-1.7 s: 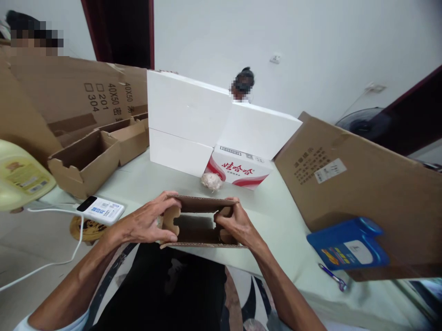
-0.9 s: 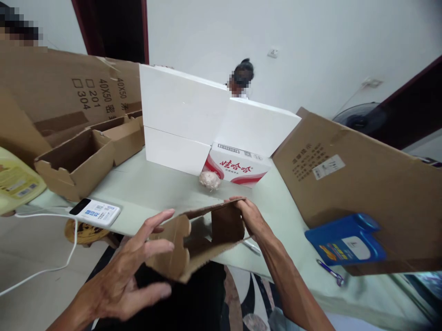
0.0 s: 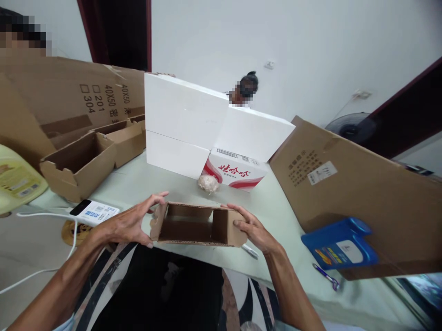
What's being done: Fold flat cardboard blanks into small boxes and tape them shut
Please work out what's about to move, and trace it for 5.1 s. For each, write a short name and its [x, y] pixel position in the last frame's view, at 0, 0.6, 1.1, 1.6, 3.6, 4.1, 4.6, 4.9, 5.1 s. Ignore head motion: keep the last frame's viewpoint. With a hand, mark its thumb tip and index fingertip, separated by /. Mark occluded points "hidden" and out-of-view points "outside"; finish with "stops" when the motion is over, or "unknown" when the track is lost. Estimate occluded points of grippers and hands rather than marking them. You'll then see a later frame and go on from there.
small brown cardboard box: [197, 225] [205, 216] [278, 209] [345, 204] [269, 179] stops
small brown cardboard box: [79, 166] [79, 166] [79, 166] [79, 166] [79, 166] [74, 159] [101, 149] [159, 182] [189, 209]
left hand: [153, 241]/[165, 208] [186, 194]/[164, 172] [186, 198]/[181, 188] [181, 229]/[181, 230] [147, 190]/[150, 183] [84, 168]/[89, 170] [105, 177]/[114, 179] [142, 193]/[147, 197] [167, 209]/[172, 216]
right hand: [232, 221]/[226, 206] [232, 249]/[225, 224] [278, 240]/[283, 230] [334, 226]/[329, 230] unknown

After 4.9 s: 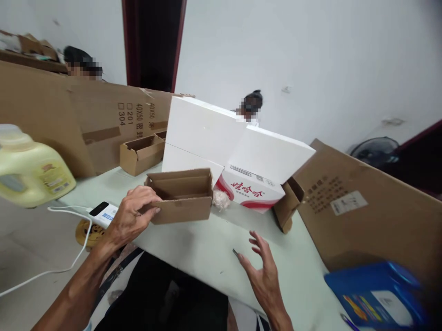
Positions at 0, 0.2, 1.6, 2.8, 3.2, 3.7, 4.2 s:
small brown cardboard box: [180, 196] [200, 223] [210, 237] [202, 247] [203, 245] [207, 249] [200, 263]
left hand: [158, 203]/[162, 207] [179, 222]/[183, 230] [181, 232]/[182, 215] [185, 238]/[194, 213] [172, 263]/[194, 222] [171, 259]/[196, 232] [159, 260]/[187, 232]
right hand: [240, 250]/[250, 232] [216, 260]/[242, 223] [243, 234]/[236, 233] [215, 233]/[211, 225] [211, 233]/[209, 225] [220, 214]/[218, 223] [239, 195]/[238, 203]

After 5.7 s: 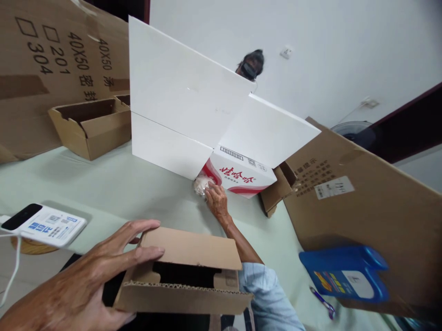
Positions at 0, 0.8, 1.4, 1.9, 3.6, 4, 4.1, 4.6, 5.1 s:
small brown cardboard box: [185, 271] [195, 307] outside outside outside [342, 213] [328, 207] [296, 193] [298, 193]
left hand: [126, 286]/[159, 246] [144, 292]/[160, 230] [151, 266]/[176, 245] [122, 329]/[165, 242] [160, 228]/[157, 216] [157, 248]/[156, 246] [157, 249]/[157, 248] [157, 248]/[157, 250] [160, 245]/[160, 250]
right hand: [206, 192]/[203, 190] [211, 192]/[213, 184] [217, 329]/[208, 290] outside/[257, 289] [341, 305]/[323, 314] [316, 221]/[310, 226] [303, 216]/[305, 219] [277, 206]/[283, 205] [289, 198]/[284, 201]

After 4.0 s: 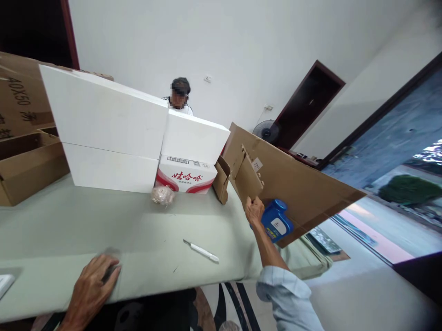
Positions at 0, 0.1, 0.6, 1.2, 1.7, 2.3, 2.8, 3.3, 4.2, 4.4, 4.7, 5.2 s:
small brown cardboard box: [247, 179] [243, 179] [229, 177] [227, 176] stops
small brown cardboard box with torn flap: [29, 167] [29, 167] [29, 167] [29, 167] [29, 167] [17, 159] [14, 165] outside [135, 259] [135, 249] [160, 236] [146, 254]
left hand: [118, 265]/[118, 265] [119, 266]/[119, 266] [118, 266]/[120, 268] [121, 262]/[123, 266] [113, 236]/[112, 236] [5, 170]/outside [6, 177]/outside outside [68, 291]/[65, 304] [65, 277]/[70, 260] [67, 290]/[93, 238] [91, 287]/[103, 245]
right hand: [245, 192]/[245, 198] [240, 192]/[242, 194] [225, 191]/[229, 190] [227, 182]/[226, 186] [215, 213]/[216, 210] [193, 259]/[193, 246] [204, 252]/[203, 247] [211, 251]/[212, 246] unknown

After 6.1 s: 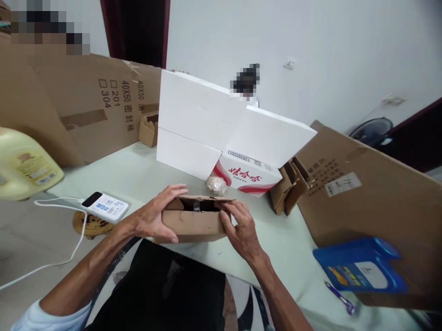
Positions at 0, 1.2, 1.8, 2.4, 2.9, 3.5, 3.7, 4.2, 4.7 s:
small brown cardboard box with torn flap: [195, 219] [197, 221] [192, 233] stops
left hand: [179, 242]/[189, 191] [166, 238]/[187, 214] [159, 243]/[184, 221] stops
right hand: [222, 210]/[215, 206] [242, 192]/[242, 197] [224, 183]/[225, 185] [222, 183]/[225, 183] [221, 183]/[231, 184] [221, 182]/[223, 182] [221, 182]/[228, 180] [220, 184]/[219, 179] [213, 189]/[221, 180]

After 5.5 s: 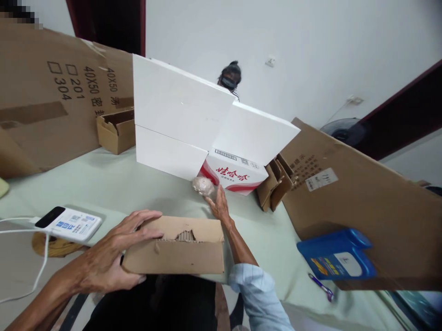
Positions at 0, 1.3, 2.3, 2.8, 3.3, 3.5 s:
small brown cardboard box with torn flap: [175, 246] [179, 264] [190, 242] [207, 238] [341, 191] [315, 191]
left hand: [136, 262]/[162, 234] [125, 279]/[155, 255] [159, 231]/[136, 199] [177, 216]/[152, 178] [160, 238]/[160, 230] [156, 240]/[159, 233]
right hand: [206, 195]/[216, 184] [204, 305]/[189, 272] [215, 259]/[238, 234] [241, 284]/[244, 300] [339, 218]/[328, 226] [308, 205]/[310, 208]

